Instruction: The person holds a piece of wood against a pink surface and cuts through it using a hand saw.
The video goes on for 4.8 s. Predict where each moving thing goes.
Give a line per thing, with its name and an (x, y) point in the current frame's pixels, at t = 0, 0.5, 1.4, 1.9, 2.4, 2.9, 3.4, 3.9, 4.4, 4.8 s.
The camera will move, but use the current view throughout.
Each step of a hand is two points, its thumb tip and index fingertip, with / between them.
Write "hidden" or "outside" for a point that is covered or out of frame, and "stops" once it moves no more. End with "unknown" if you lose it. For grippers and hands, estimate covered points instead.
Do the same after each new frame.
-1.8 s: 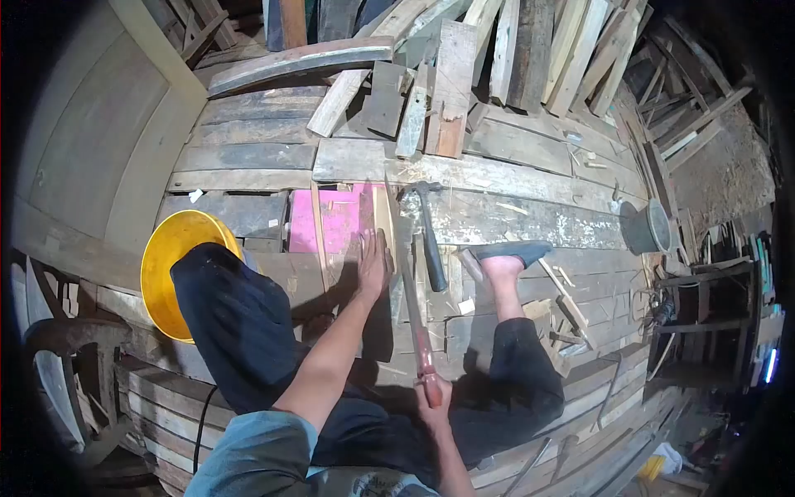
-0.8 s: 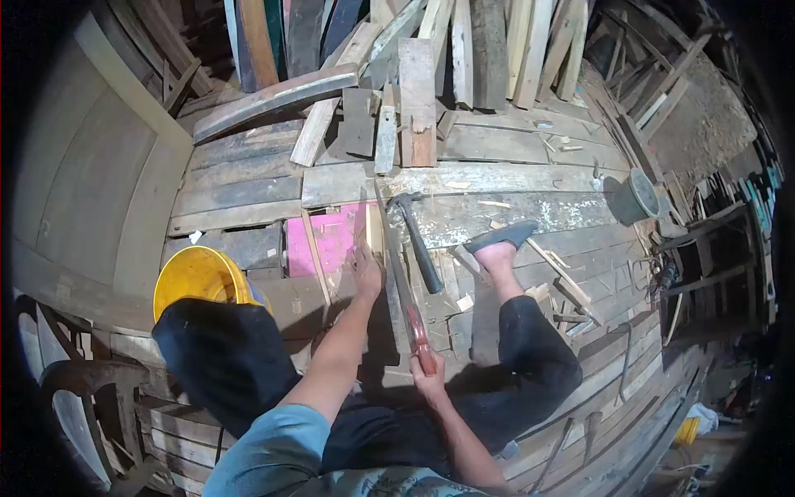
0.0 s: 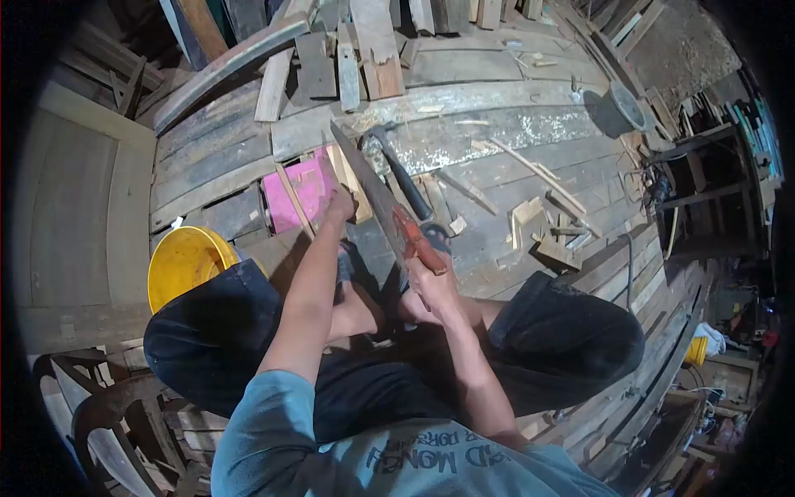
hand saw with red-brown handle: (386, 209) (392, 210) (420, 212) (400, 197) (385, 199) (394, 198) (396, 193) (393, 194) (387, 192) (387, 193)
small pale wood block: (349, 184) (355, 180) (370, 171) (350, 167) (350, 177) (355, 162) stops
left hand: (356, 202)/(337, 188) (356, 198)/(343, 174) (371, 174)/(359, 177) (350, 164)/(338, 168) (339, 179)/(343, 179) (350, 166)/(342, 158) (352, 169)/(346, 170) stops
right hand: (410, 260)/(408, 266) (426, 269)/(425, 270) (442, 285)/(443, 284) (429, 265)/(430, 265) (409, 275)/(410, 274) (421, 276)/(422, 272) (422, 273)/(423, 271) (420, 273)/(421, 270) stops

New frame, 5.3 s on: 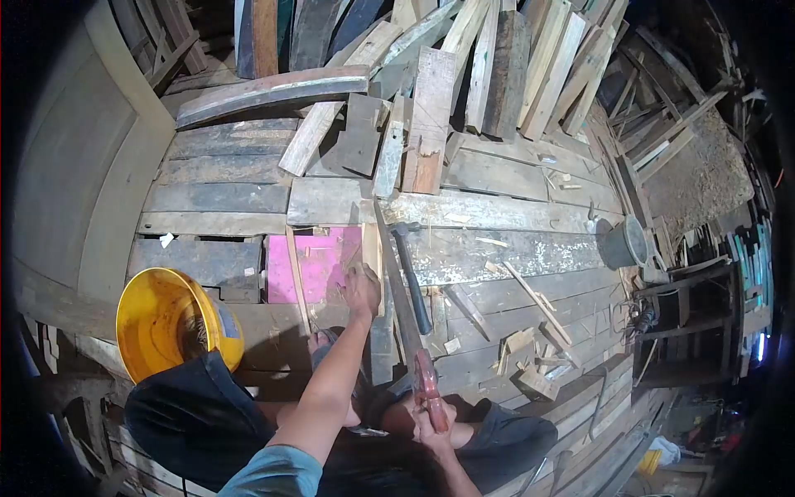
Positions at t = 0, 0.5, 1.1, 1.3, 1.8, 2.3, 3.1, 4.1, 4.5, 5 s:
hand saw with red-brown handle: (406, 321) (407, 322) (407, 322) (408, 323) (407, 330) (408, 320) (422, 315) (419, 315) (418, 305) (413, 295)
right hand: (416, 409)/(418, 404) (415, 409)/(419, 408) (419, 410)/(420, 409) (421, 409)/(421, 409) (421, 424)/(426, 423) (425, 409)/(431, 411) (450, 399)/(457, 392) (448, 396)/(446, 396) (447, 381)/(446, 381) (430, 368)/(430, 369)

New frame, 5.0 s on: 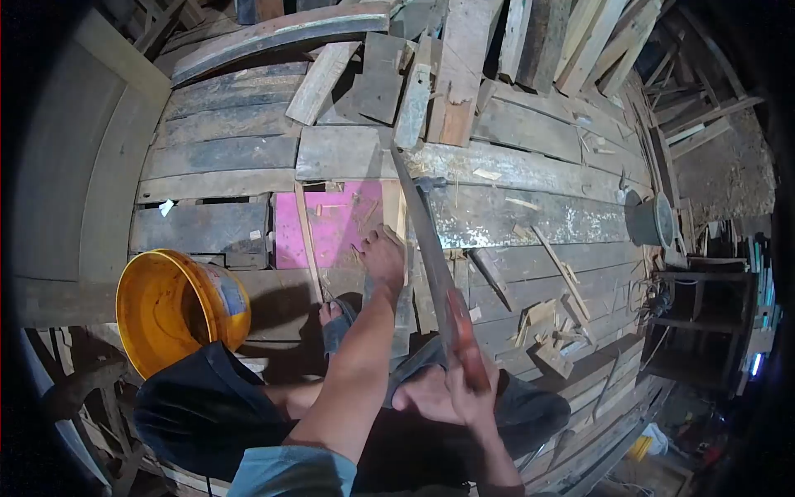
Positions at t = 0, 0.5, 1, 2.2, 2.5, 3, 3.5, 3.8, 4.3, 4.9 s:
hand saw with red-brown handle: (440, 276) (432, 261) (436, 273) (444, 272) (439, 312) (435, 277) (436, 314) (448, 358) (442, 334) (442, 343)
small pale wood block: (395, 224) (395, 224) (396, 224) (394, 221) (393, 216) (394, 218) (394, 220) (395, 259) (396, 250) (390, 261)
short dark pencil: (390, 236) (388, 236) (388, 235) (388, 231) (390, 228) hidden hidden hidden hidden (363, 265)
left hand: (389, 232)/(384, 233) (387, 230)/(384, 233) (386, 230)/(381, 237) (387, 234)/(379, 232) (385, 225)/(377, 226) (385, 228)/(376, 228) (385, 226)/(377, 224) (384, 270)/(376, 261) (378, 226)/(370, 223) (376, 272)/(360, 267)
right hand: (453, 362)/(453, 361) (442, 345)/(443, 334) (445, 356)/(446, 355) (445, 357)/(448, 346) (448, 418)/(449, 411) (432, 354)/(437, 346) (445, 411)/(450, 402) (469, 453)/(470, 445) (462, 437)/(465, 427) (470, 448)/(472, 437)

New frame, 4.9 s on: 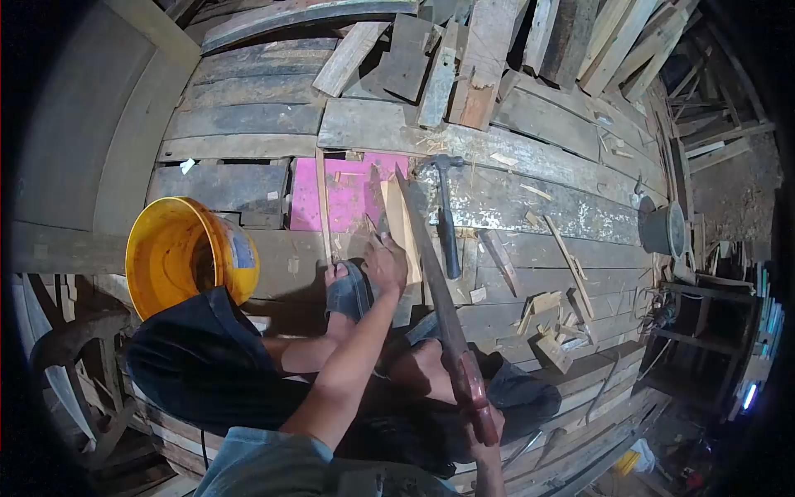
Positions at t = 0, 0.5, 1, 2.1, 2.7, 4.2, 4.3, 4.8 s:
hand saw with red-brown handle: (445, 311) (451, 314) (450, 307) (450, 292) (447, 301) (466, 345) (459, 348) (439, 349)
small pale wood block: (401, 230) (406, 229) (403, 221) (406, 220) (408, 221) (401, 254) (400, 252) (393, 225)
left hand: (387, 238)/(372, 233) (388, 245)/(371, 233) (384, 236)/(374, 239) (388, 243)/(373, 239) (387, 243)/(374, 237) (404, 263)/(375, 227) (403, 264)/(372, 225) (399, 252)/(375, 212)
right hand: (461, 422)/(464, 411) (464, 433)/(469, 422) (470, 424)/(474, 409) (459, 402)/(464, 386) (451, 407)/(454, 393) (494, 436)/(497, 427) (485, 442)/(487, 434) (461, 444)/(465, 436)

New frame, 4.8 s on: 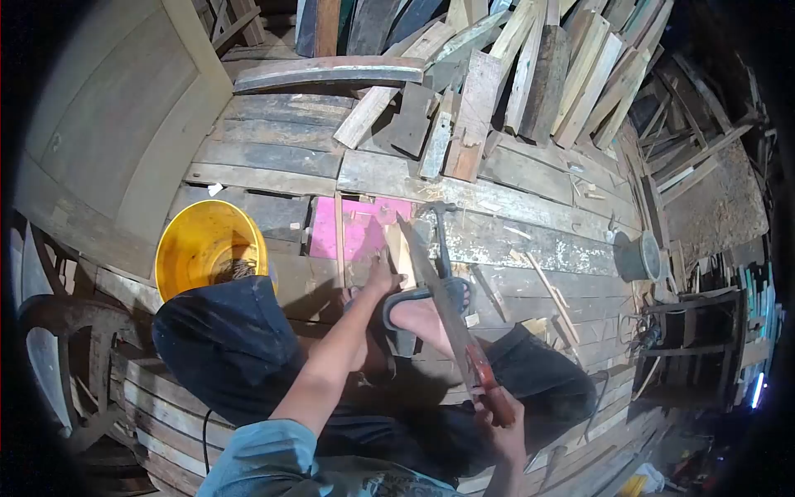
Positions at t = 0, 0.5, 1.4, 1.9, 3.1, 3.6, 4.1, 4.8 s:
hand saw with red-brown handle: (452, 323) (453, 296) (426, 271) (424, 281) (417, 274) (420, 278) (430, 302) (436, 318)
short dark pencil: hidden hidden hidden hidden hidden (390, 231) (384, 257) (389, 255)
left hand: (405, 278)/(385, 244) (392, 222)/(384, 215) (390, 225)/(381, 220) (387, 223)/(382, 219) (393, 224)/(391, 223) (390, 225)/(384, 224) (400, 261)/(389, 249) (402, 265)/(394, 250)
right hand: (478, 407)/(480, 401) (484, 370)/(480, 368) (450, 329)/(458, 327) (445, 349)/(449, 344) (434, 331)/(438, 326) (436, 345)/(439, 344) (433, 376)/(438, 370) (442, 390)/(446, 381)

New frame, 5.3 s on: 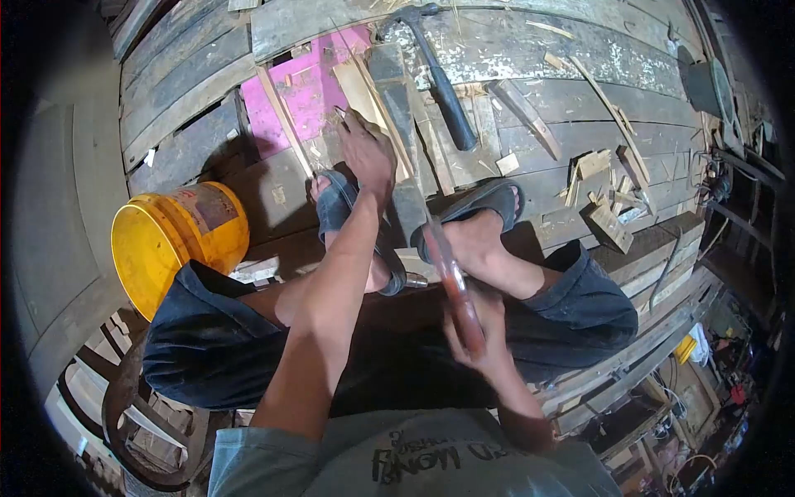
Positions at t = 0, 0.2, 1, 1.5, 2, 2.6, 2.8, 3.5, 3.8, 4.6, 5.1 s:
hand saw with red-brown handle: (417, 194) (414, 174) (391, 138) (435, 222) (425, 187) (440, 178) (441, 203) (427, 183) (429, 189) (456, 219) (449, 199)
small pale wood block: (370, 118) (372, 112) (372, 111) (373, 111) (359, 92) (356, 81) (353, 80) (368, 79) stops
short dark pencil: (344, 118) (343, 118) (340, 116) (339, 117) (350, 95) (349, 88) (345, 87) (355, 94) (359, 85) (355, 79) hidden
left hand: (369, 124)/(348, 104) (367, 122)/(348, 106) (368, 122)/(350, 104) (368, 123)/(350, 105) (358, 99)/(337, 85) (350, 91)/(336, 82) (352, 91)/(336, 80) (357, 91)/(347, 86) (359, 87)/(343, 75) (359, 85)/(343, 63) (360, 90)/(344, 66)
right hand: (447, 312)/(452, 306) (440, 292)/(443, 281) (421, 253)/(425, 246) (450, 376)/(459, 374) (460, 320)/(465, 319) (479, 309)/(484, 304) (481, 342)/(485, 334) (456, 319)/(462, 313) (460, 329)/(466, 323) (484, 358)/(490, 350) (492, 338)/(495, 345)

